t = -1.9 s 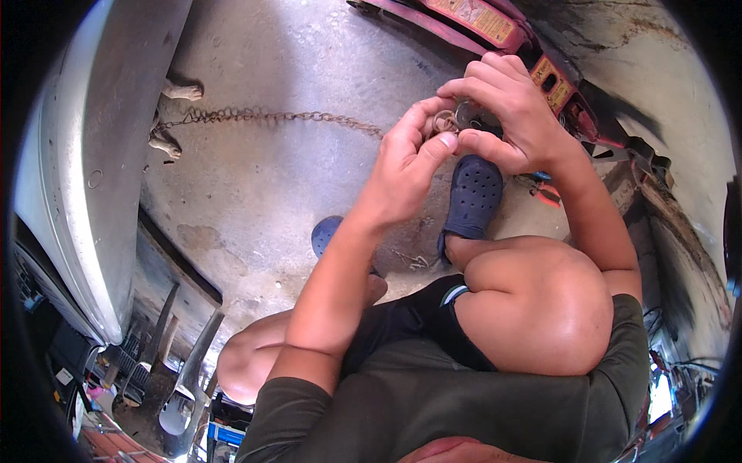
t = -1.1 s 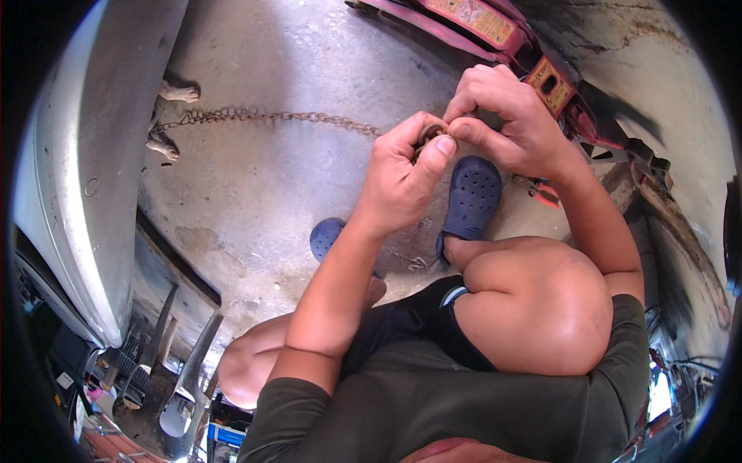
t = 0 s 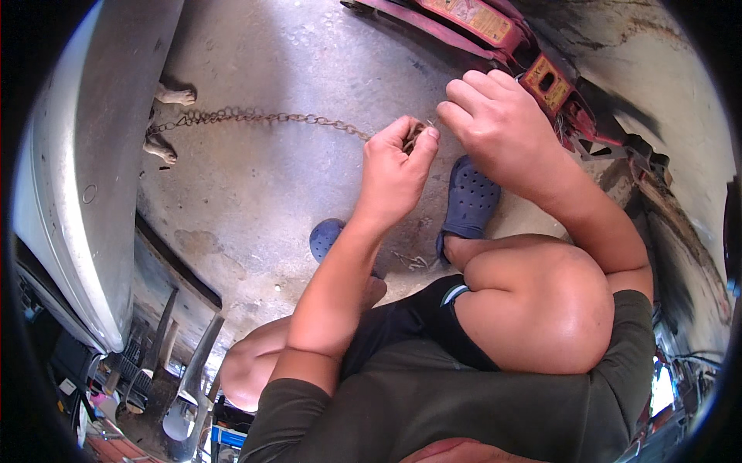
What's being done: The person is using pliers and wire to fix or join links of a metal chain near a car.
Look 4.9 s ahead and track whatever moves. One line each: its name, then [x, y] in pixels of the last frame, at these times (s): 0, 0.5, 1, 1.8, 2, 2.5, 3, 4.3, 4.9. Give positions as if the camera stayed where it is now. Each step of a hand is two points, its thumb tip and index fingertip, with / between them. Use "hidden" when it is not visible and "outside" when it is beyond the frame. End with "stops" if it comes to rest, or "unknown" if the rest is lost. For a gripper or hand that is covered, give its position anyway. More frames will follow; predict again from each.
rusty metal chain: [306, 118] [293, 118] [295, 119] [312, 104] [314, 104] [298, 101] [304, 95] [311, 116] [306, 121]
piece of thin silver wire: [431, 123] [434, 98] [429, 117] [444, 123] [447, 129] [416, 119] [427, 129] [447, 148] [443, 131]
left hand: [438, 136]/[431, 150] [377, 107]/[394, 100] [385, 103]/[395, 94] [410, 115]/[406, 93] [421, 120]/[404, 97] [393, 114]/[368, 89] [391, 116]/[370, 93] [434, 147]/[441, 99] [425, 136]/[411, 94]
right hand: [456, 130]/[457, 126] [478, 115]/[466, 104] [461, 141]/[445, 125] [472, 85]/[442, 81] [474, 85]/[464, 62] [440, 140]/[431, 115] [444, 109]/[443, 88] [468, 131]/[449, 114] [454, 102]/[439, 81]

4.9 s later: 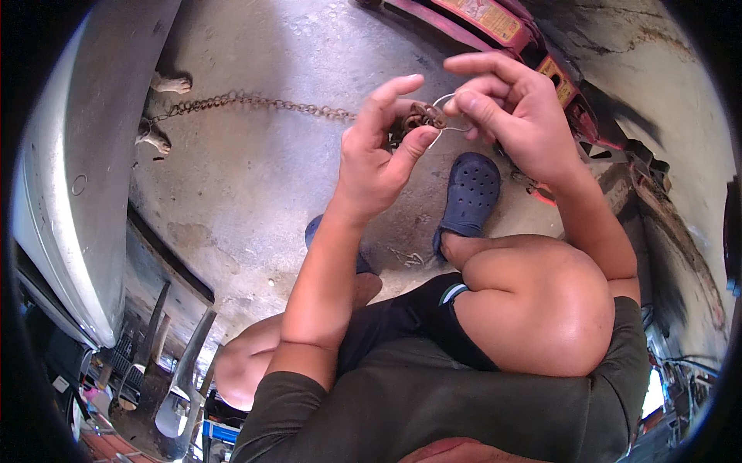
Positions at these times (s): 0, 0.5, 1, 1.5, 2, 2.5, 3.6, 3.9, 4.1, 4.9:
piece of thin silver wire: [452, 127] [457, 125] [469, 136] [480, 149] [456, 127] [457, 123] [450, 111] [438, 100] [437, 107] [432, 119]
left hand: [434, 131]/[421, 87] [439, 125]/[430, 79] [447, 136]/[431, 96] [460, 158]/[464, 117] [441, 131]/[433, 102] [431, 132]/[440, 99] [424, 125]/[428, 84] [423, 123]/[418, 90] [430, 127]/[429, 90] [432, 127]/[422, 104]
right hand: [466, 98]/[450, 76] [478, 91]/[447, 88] [474, 105]/[472, 108] [474, 120]/[474, 120] [451, 103]/[436, 110] [433, 152]/[444, 100] [437, 128]/[446, 94] [429, 143]/[455, 130] [443, 134]/[462, 137] [442, 145]/[457, 142]

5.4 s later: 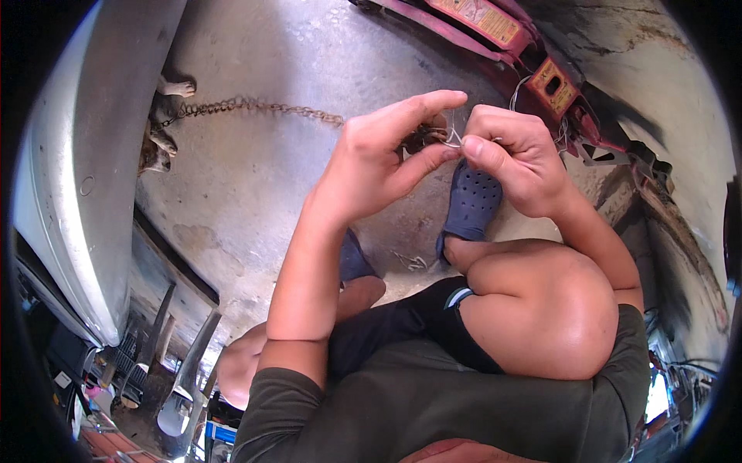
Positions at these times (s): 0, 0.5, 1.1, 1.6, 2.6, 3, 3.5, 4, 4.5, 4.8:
rusty metal chain: [315, 115] [312, 117] [305, 116] [299, 120] [305, 133] [320, 128] [331, 141] [322, 152] [316, 155] [304, 150]
piece of thin silver wire: [453, 137] [464, 146] [445, 115] [400, 83] [478, 160] [493, 187] [502, 193] [503, 208] [516, 223] [511, 198]
left hand: [450, 155]/[456, 101] [449, 161]/[428, 118] [433, 103]/[429, 96] [400, 80]/[424, 79] [452, 146]/[472, 134] [446, 172]/[464, 184] [491, 224]/[477, 166] [501, 234]/[491, 200] [462, 220]/[464, 196] [447, 216]/[446, 144]
right hand: [466, 149]/[482, 161] [484, 131]/[501, 149] [488, 105]/[461, 128] [471, 126]/[442, 136] [555, 150]/[547, 193] [572, 169]/[564, 207] [586, 138]/[581, 188] [584, 185]/[578, 215] [630, 241]/[609, 250] [638, 247]/[608, 244]

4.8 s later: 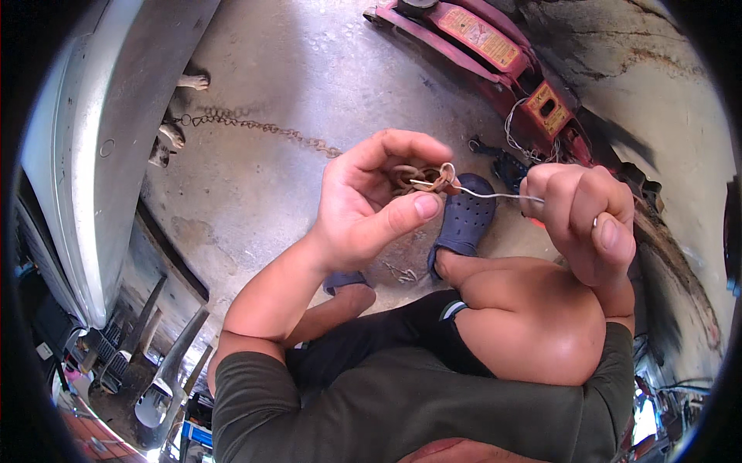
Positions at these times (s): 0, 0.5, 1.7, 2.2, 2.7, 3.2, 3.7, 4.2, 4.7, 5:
rusty metal chain: [315, 144] [309, 151] [325, 164] [327, 151] [308, 126] [293, 123] [288, 123] stops
piece of thin silver wire: [496, 196] [472, 186] [478, 222] [423, 197] [390, 183] [370, 175] [402, 183] [415, 173] [418, 178] [416, 188]
red-handled pliers: hidden hidden hidden [562, 223] [531, 212] [522, 209] [463, 174] [461, 184] [470, 190] [467, 195]
left hand: [437, 211]/[441, 150] [397, 209]/[453, 146] [422, 208]/[466, 219] [446, 199]/[450, 203] [396, 134]/[405, 130] [408, 143]/[402, 124] [401, 135]/[393, 127] [390, 147]/[398, 137] [388, 152]/[394, 144] [387, 156]/[389, 145]
right hand: [613, 235]/[589, 243] [581, 132]/[566, 190] [553, 220]/[559, 211] [428, 206]/[457, 201] [519, 220]/[528, 211] [524, 222]/[529, 208] [481, 213]/[479, 209] [475, 223]/[474, 213] [485, 222]/[500, 223] [488, 226]/[489, 232]

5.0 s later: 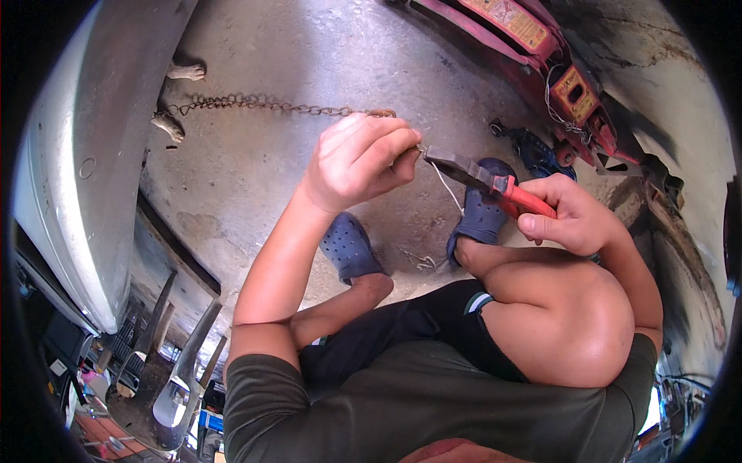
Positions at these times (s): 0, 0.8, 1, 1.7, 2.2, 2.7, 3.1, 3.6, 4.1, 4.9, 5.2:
rusty metal chain: [296, 109] [290, 111] [291, 111] [291, 114] [289, 115] [290, 111] [298, 117] [294, 115] [297, 113] [287, 113] [283, 117]
piece of thin silver wire: [444, 182] [419, 178] [424, 156] [436, 132] [422, 139] [421, 128] [428, 147] [431, 166] [432, 170] [400, 165] [399, 128]
red-handled pliers: [496, 188] [501, 186] [496, 170] [503, 150] [500, 154] [501, 146] [498, 153] [500, 167] [494, 172] [489, 157] [490, 144]
left hand: [409, 145]/[415, 134] [413, 145]/[413, 137] [415, 147]/[419, 131] [421, 150]/[426, 130] [416, 156]/[423, 131] [419, 155]/[422, 128] [418, 164]/[421, 140] [418, 152]/[420, 134] [414, 158]/[418, 144] [392, 154]/[399, 139] [391, 155]/[394, 147]
right hand: [521, 224]/[520, 228] [522, 224]/[547, 209] [522, 208]/[543, 195] [529, 200]/[542, 179] [525, 198]/[537, 181] [521, 191]/[534, 173] [520, 181]/[529, 169] [510, 200]/[534, 188] [507, 209]/[530, 197] [501, 204]/[513, 197] [516, 187]/[528, 169]

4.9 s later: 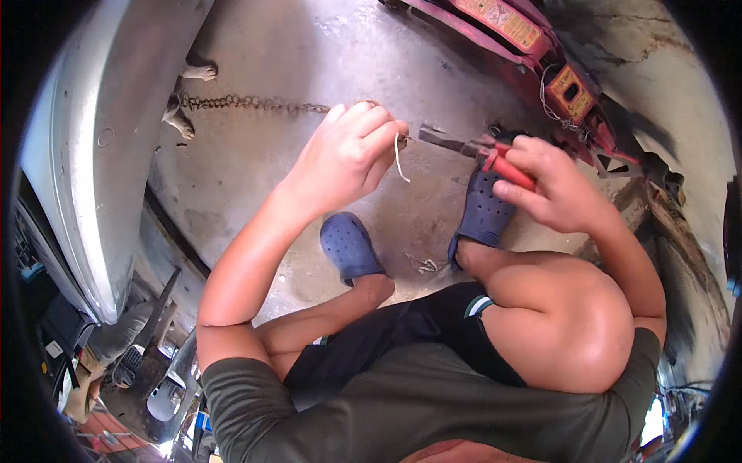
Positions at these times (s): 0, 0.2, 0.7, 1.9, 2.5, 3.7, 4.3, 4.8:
rusty metal chain: [292, 108] [288, 112] [290, 112] [290, 88] [296, 92] [306, 96] [301, 89] [292, 101]
piece of thin silver wire: [399, 160] [398, 124] [413, 157] [405, 123] [421, 143] [414, 192] [383, 81] [388, 75]
red-handled pliers: [487, 154] [486, 141] [480, 158] [494, 126] [482, 149] [478, 185] [502, 146] [500, 129]
left hand: [391, 149]/[398, 134] [390, 150]/[392, 141] [388, 161]/[396, 147] [385, 121]/[384, 113] [400, 141]/[401, 129] [393, 147]/[414, 130] [402, 138]/[408, 129] [416, 127]/[405, 117]
right hand: [499, 199]/[511, 193] [513, 181]/[524, 162] [502, 195]/[515, 175] [528, 161]/[519, 128] [510, 175]/[511, 153] [490, 223]/[487, 220] [513, 187]/[481, 166] [500, 152]/[499, 156]

